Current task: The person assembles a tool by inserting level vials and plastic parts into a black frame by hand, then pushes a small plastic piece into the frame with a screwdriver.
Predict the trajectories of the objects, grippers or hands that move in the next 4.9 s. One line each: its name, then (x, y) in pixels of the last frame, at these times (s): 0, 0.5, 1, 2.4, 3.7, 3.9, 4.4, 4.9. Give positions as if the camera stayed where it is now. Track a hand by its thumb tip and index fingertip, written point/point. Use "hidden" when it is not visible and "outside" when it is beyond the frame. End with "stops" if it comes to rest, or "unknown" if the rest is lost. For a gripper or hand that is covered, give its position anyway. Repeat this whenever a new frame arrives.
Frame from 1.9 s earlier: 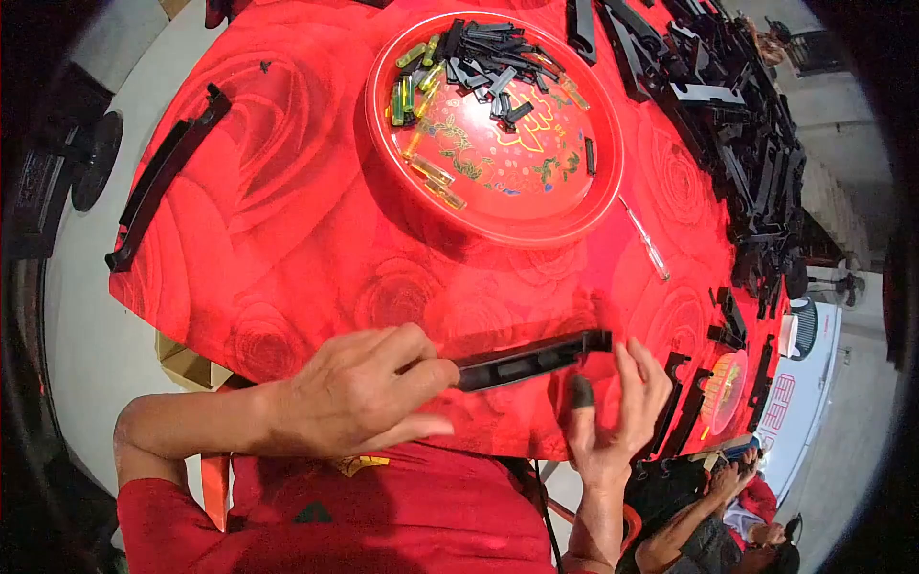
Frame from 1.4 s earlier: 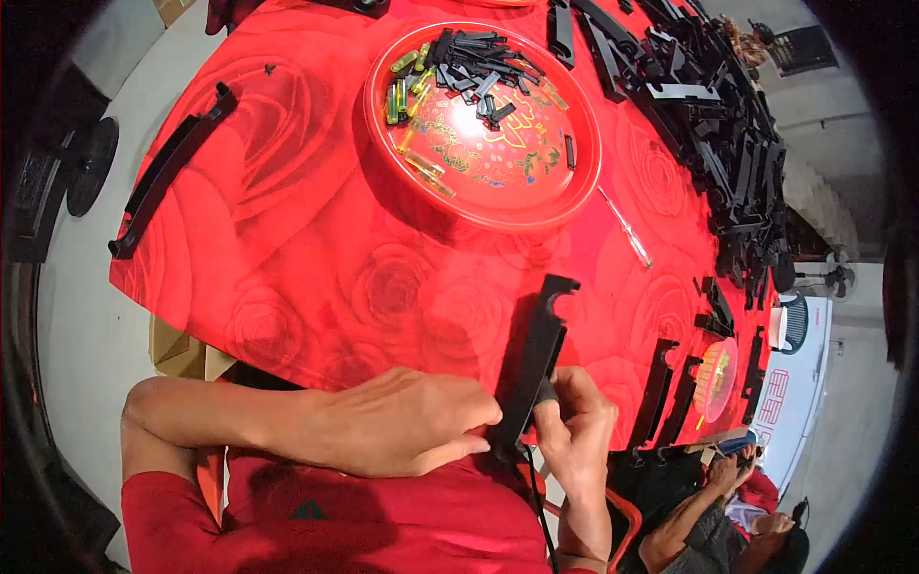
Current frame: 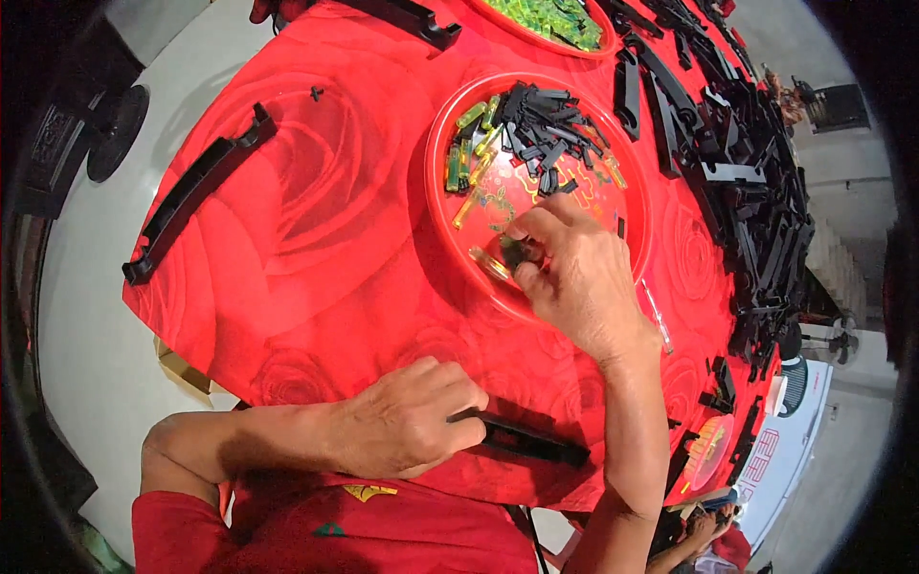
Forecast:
long black plastic level frame: (503, 433) (497, 436) (506, 440) (503, 442) (494, 447) (503, 449) (497, 452) (500, 456)
yellow-green level vial: (497, 257) (504, 365) (507, 451) (507, 449) hidden hidden (500, 463) (514, 466)
left hand: (456, 447)/(458, 433) (448, 444)/(469, 439) (459, 453)/(483, 447) (462, 456)/(486, 452) (463, 464)/(483, 451) (459, 463)/(480, 455) stops
right hand: (529, 258)/(524, 231) (552, 476)/(552, 449) (523, 485)/(525, 447) (529, 479)/(529, 456) (500, 492)/(506, 460) (498, 493)/(501, 463) (505, 493)/(511, 472) (533, 495)/(548, 477)

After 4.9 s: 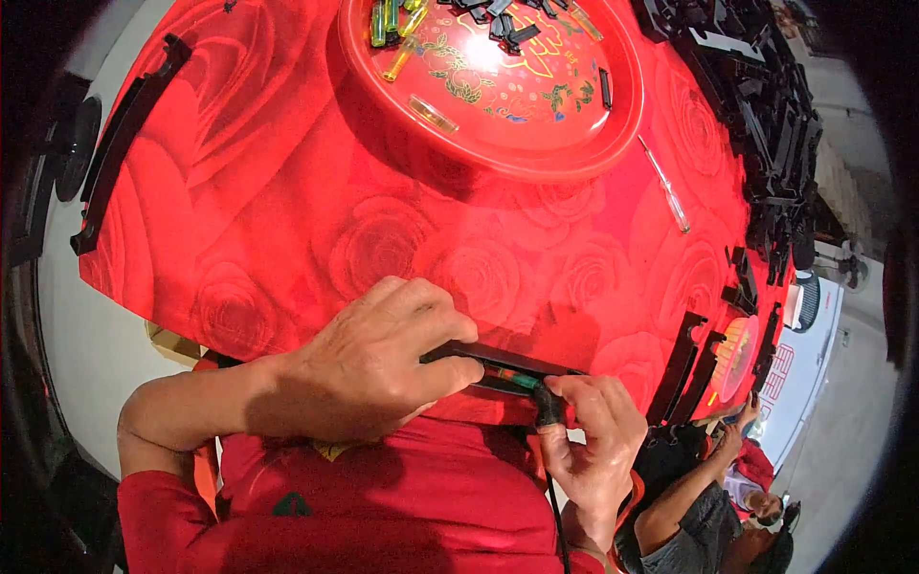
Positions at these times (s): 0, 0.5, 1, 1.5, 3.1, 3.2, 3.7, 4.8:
right hand: (543, 415)/(558, 390) (541, 405)/(553, 391) (534, 402)/(545, 386) (531, 405)/(537, 381) (532, 409)/(539, 388) (528, 407)/(537, 386) (531, 412)/(535, 387) (525, 419)/(531, 394)

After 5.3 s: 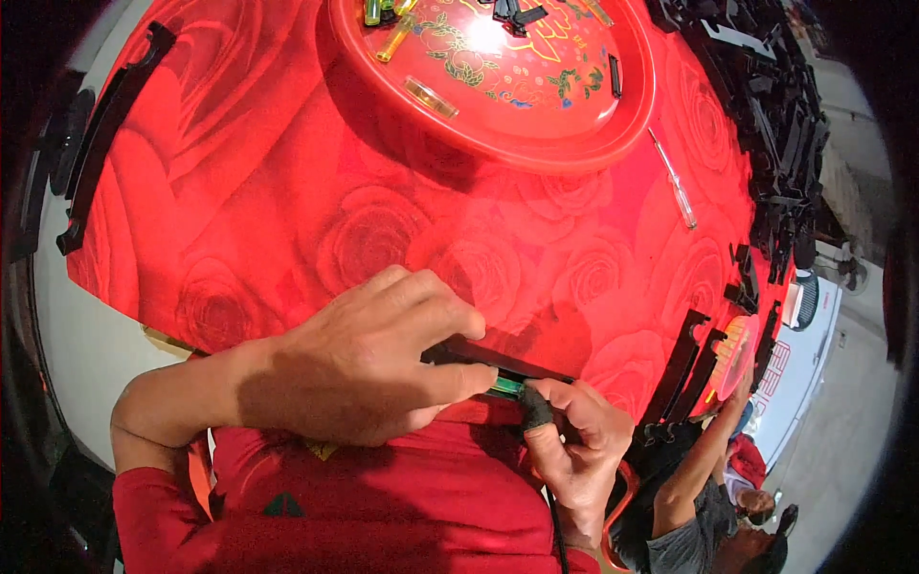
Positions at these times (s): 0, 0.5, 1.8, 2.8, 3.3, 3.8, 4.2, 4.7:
long black plastic level frame: (494, 367) (493, 371) (477, 371) (487, 383) (483, 369) (499, 375) (504, 391) (508, 379)
yellow-green level vial: (504, 385) (498, 382) (480, 379) hidden hidden (503, 380) hidden hidden
left hand: (449, 394)/(485, 383) (453, 394)/(465, 381) (425, 395)/(439, 382) (438, 408)/(459, 400) (426, 390)/(443, 388) (440, 418)/(462, 376) (457, 398)/(458, 362) (466, 388)/(462, 353)
right hand: (524, 416)/(533, 388) (532, 426)/(528, 388) (515, 411)/(493, 385) (526, 408)/(519, 371) (520, 391)/(527, 347) (546, 403)/(539, 353) (562, 424)/(538, 366) (556, 407)/(539, 358)

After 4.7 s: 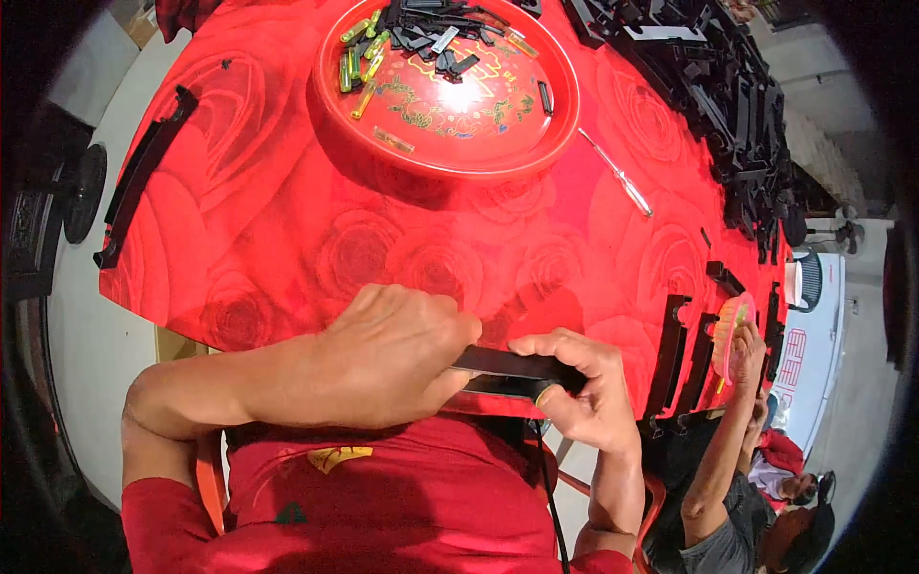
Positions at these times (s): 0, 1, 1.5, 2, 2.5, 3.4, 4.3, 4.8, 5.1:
long black plastic level frame: (491, 370) (491, 350) (491, 348) (487, 348) (499, 370) (493, 364) (487, 372) (485, 360) (495, 362)
left hand: (452, 380)/(446, 349) (461, 360)/(483, 324) (461, 357)/(474, 331) (459, 352)/(478, 330) (459, 365)/(485, 350) (445, 363)/(469, 341) (446, 381)/(475, 360) (446, 373)/(450, 327) (477, 361)/(475, 334)
right hand: (542, 395)/(519, 352) (536, 394)/(506, 358) (523, 390)/(493, 354) (521, 387)/(498, 356) (538, 397)/(528, 356) (537, 383)/(530, 347) (515, 389)/(534, 370) (524, 400)/(527, 349) (515, 390)/(512, 338)

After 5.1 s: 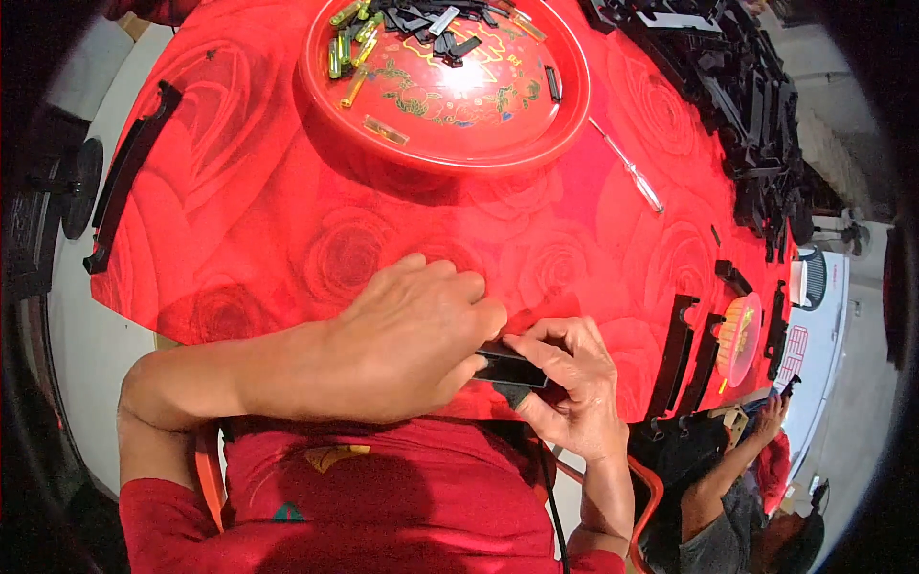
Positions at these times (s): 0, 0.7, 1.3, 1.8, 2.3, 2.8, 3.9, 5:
long black plastic level frame: (494, 366) (489, 345) (495, 347) (484, 383) (478, 365) (470, 326) (467, 363) (482, 363)
yellow-green level vial: (484, 364) (484, 357) (484, 345) (486, 364) (476, 352) hidden hidden hidden
left hand: (475, 365)/(473, 337) (440, 362)/(434, 335) (289, 306)/(286, 298) (244, 402)/(244, 393) (252, 332)/(251, 321) (200, 394)/(207, 398) (405, 366)/(419, 353) (406, 369)/(423, 363)
right hand: (515, 393)/(512, 340) (515, 387)/(522, 340) (517, 375)/(529, 321) (518, 400)/(506, 359) (518, 389)/(491, 354) (511, 383)/(490, 355) (498, 393)/(468, 363) (485, 377)/(513, 344)

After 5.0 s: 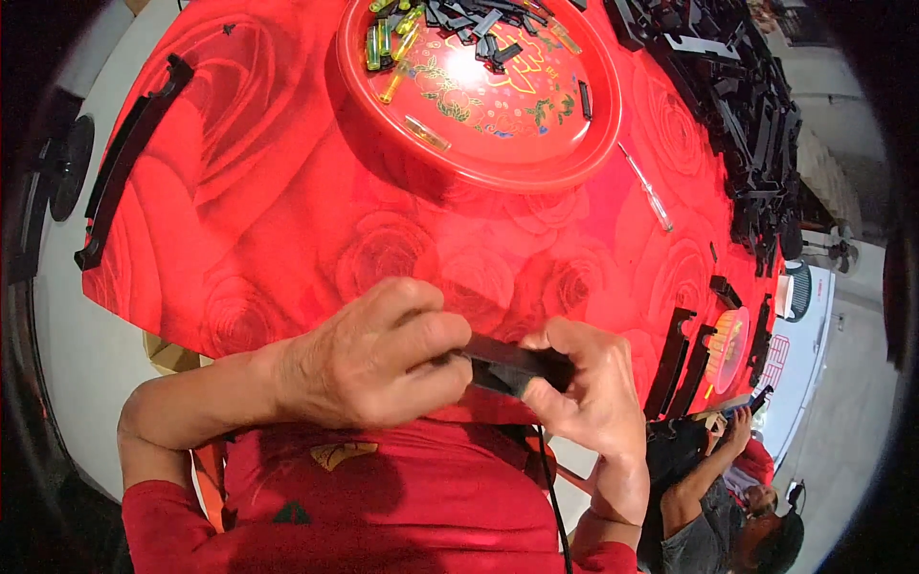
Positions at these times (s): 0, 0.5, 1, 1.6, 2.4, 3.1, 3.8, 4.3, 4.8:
long black plastic level frame: (488, 363) (498, 293) (495, 288) (492, 315) (489, 348) (499, 336) (510, 377) (521, 385) (534, 371)
left hand: (433, 375)/(454, 371) (485, 345)/(525, 291) (588, 543)/(597, 507) (438, 321)/(474, 273) (437, 342)/(478, 309) (437, 335)/(473, 299) (470, 395)/(465, 365) (487, 401)/(480, 374) (515, 397)/(496, 361)
right hand: (509, 383)/(531, 350) (828, 178)/(818, 156) (848, 131)/(840, 114) (542, 347)/(548, 304) (521, 353)/(530, 326) (549, 357)/(550, 316) (544, 397)/(556, 372) (566, 382)/(569, 376) (581, 359)/(576, 366)

